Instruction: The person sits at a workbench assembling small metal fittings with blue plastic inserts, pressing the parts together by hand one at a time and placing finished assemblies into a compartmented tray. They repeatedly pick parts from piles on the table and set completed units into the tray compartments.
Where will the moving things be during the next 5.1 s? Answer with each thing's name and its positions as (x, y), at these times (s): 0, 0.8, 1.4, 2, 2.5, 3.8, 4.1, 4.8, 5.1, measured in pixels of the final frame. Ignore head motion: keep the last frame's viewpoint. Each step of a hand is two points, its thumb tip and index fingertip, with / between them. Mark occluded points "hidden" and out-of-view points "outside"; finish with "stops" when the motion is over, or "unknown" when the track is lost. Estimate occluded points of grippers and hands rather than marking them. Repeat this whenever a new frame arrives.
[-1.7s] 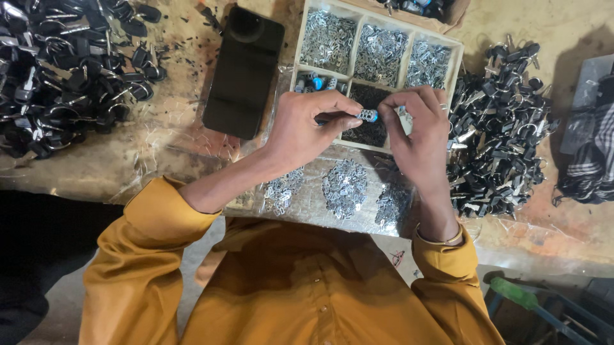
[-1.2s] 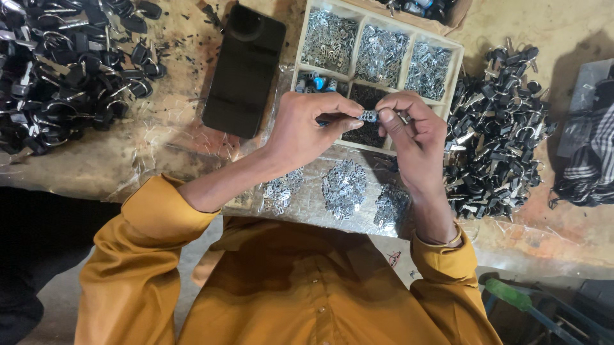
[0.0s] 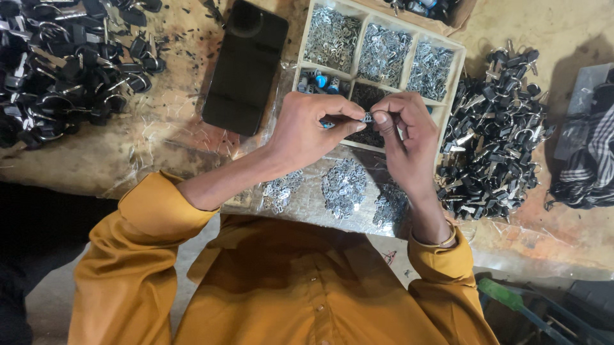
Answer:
metal lock cylinder with blue cap: (368, 117) (369, 115) (368, 115) (369, 112) (368, 132) (315, 226) (315, 224) (303, 224) (291, 229)
left hand: (361, 126)/(362, 114) (360, 123)/(361, 112) (358, 125)/(360, 114) (357, 120)/(359, 107) (354, 138)/(355, 128) (308, 235)/(306, 223) (309, 233)/(307, 221) (292, 233)/(297, 224) (280, 237)/(280, 227)
right hand: (375, 113)/(377, 108) (381, 115)/(380, 108) (379, 114)/(377, 108) (396, 152)/(399, 146) (390, 179)/(395, 175) (349, 243)/(351, 237) (336, 233)/(338, 230) (310, 233)/(311, 227) (298, 241)/(292, 235)

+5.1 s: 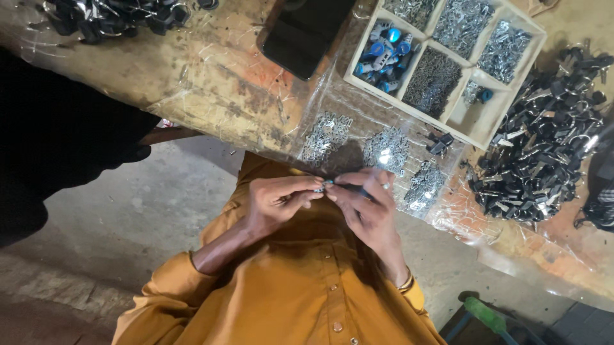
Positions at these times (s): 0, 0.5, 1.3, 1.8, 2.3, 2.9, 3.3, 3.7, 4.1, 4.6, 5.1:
metal lock cylinder with blue cap: (325, 185) (314, 177) (358, 189) (361, 196) (357, 190) (359, 191) (355, 192) (351, 187) (351, 186) (354, 185) (306, 168)
left hand: (312, 192)/(316, 181) (299, 184)/(305, 173) (345, 196)/(351, 184) (348, 201)/(352, 192) (347, 197)/(350, 185) (344, 197)/(351, 187) (342, 197)/(348, 187) (340, 194)/(344, 182) (343, 195)/(346, 181) (338, 193)/(345, 183) (296, 179)/(294, 167)
right hand: (332, 197)/(330, 188) (335, 189)/(339, 177) (365, 199)/(379, 189) (393, 199)/(407, 190) (382, 217)/(386, 212) (366, 200)/(379, 194) (389, 195)/(401, 184) (380, 212)/(385, 207) (370, 202)/(374, 197) (355, 197)/(366, 192) (328, 189)/(330, 171)

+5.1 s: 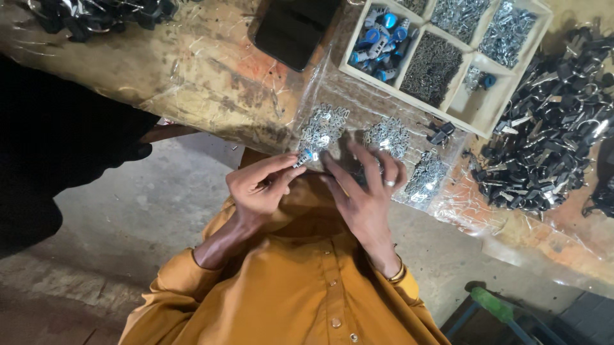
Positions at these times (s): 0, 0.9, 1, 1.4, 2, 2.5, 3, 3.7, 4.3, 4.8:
metal lock cylinder with blue cap: (305, 158) (326, 166) (312, 163) (306, 161) (330, 169) (339, 202) (346, 206) (353, 187) (342, 181) (344, 188)
key with black plastic head: (440, 132) (440, 132) (440, 132) (440, 132) (440, 132) (440, 132) (440, 132) (403, 195) (361, 189) (364, 193)
left hand: (295, 170)/(293, 158) (315, 177)/(318, 168) (305, 171)/(304, 163) (303, 171)/(297, 158) (320, 180)/(321, 170) (327, 207)/(329, 198) (341, 208)/(347, 198) (346, 188)/(327, 179) (340, 184)/(307, 177) (340, 189)/(305, 178)
right hand: (328, 180)/(330, 161) (325, 181)/(331, 179) (321, 176)/(326, 168) (321, 174)/(328, 171) (336, 186)/(345, 181) (337, 214)/(343, 190) (382, 188)/(380, 180) (403, 195)/(415, 186) (374, 204)/(372, 192) (373, 202)/(374, 194)

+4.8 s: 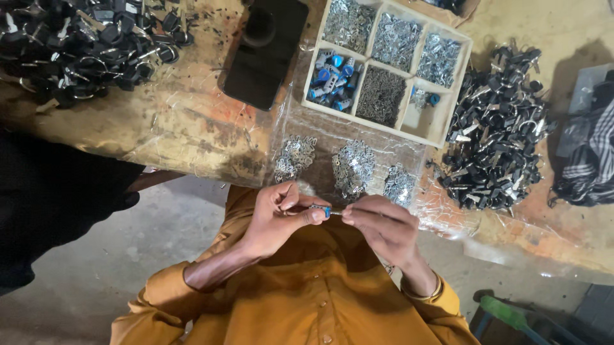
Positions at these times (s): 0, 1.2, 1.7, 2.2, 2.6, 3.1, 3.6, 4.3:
metal lock cylinder with blue cap: (321, 211) (334, 221) (332, 219) (326, 219) (313, 196) (312, 191) stops
key with black plastic head: (342, 214) (343, 209) (342, 208) (340, 210) (350, 205) (324, 195) (311, 190) (307, 185)
left hand: (318, 213)/(284, 207) (327, 215)/(292, 210) (327, 216)/(294, 208) (325, 220)/(291, 216) (309, 203)/(308, 191) (308, 199)/(307, 188) (303, 200)/(305, 189) (295, 209)/(306, 190)
right hand: (349, 220)/(348, 213) (337, 224)/(339, 212) (336, 222)/(338, 211) (335, 225)/(336, 213) (348, 209)/(354, 194) (328, 203)/(332, 192) (317, 197)/(319, 190) (319, 200)/(316, 189)

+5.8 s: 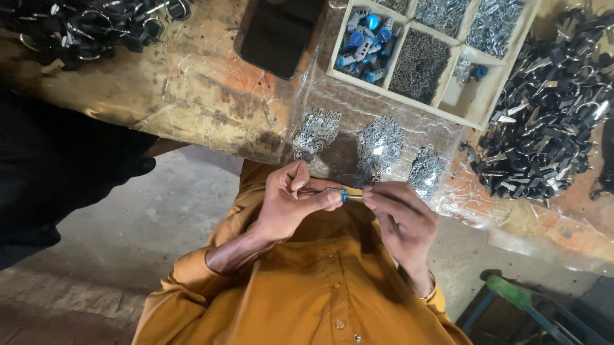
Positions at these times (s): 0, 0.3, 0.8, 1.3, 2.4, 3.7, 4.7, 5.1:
metal lock cylinder with blue cap: (341, 196) (336, 196) (331, 210) (329, 203) hidden hidden (331, 191) (336, 221)
key with black plastic head: (360, 197) (357, 202) (346, 215) (344, 206) hidden hidden (349, 195) (348, 225)
left hand: (331, 191)/(297, 186) (333, 200)/(300, 198) (326, 212)/(333, 201) (327, 204)/(332, 196) (329, 157)/(328, 152) (314, 133)/(335, 129) (335, 188)/(335, 182) (332, 222)/(336, 214)
right hand: (369, 201)/(369, 195) (372, 210)/(366, 203) (362, 225)/(355, 217) (350, 212)/(349, 205) (358, 167)/(373, 154) (360, 164)/(364, 156) (349, 195)/(351, 186) (358, 232)/(354, 225)

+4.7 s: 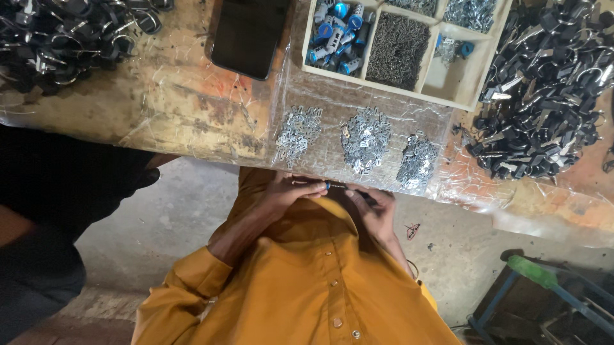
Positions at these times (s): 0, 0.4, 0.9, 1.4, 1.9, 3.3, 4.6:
metal lock cylinder with blue cap: (325, 186) (332, 216) (335, 226) (333, 220) (328, 188) (334, 167) (345, 173)
key with black plastic head: (345, 188) (344, 219) (352, 230) (349, 223) (369, 192) (329, 166) (347, 174)
left hand: (328, 183)/(329, 176) (328, 217)/(332, 208) (335, 227)/(340, 218) (330, 224)/(337, 215) (321, 192)/(325, 176) (320, 187)/(324, 173) (330, 181)/(329, 175)
right hand: (345, 188)/(346, 178) (355, 225)/(350, 219) (367, 237)/(358, 233) (361, 230)/(356, 228) (373, 197)/(377, 190) (341, 179)/(340, 174) (353, 181)/(357, 171)

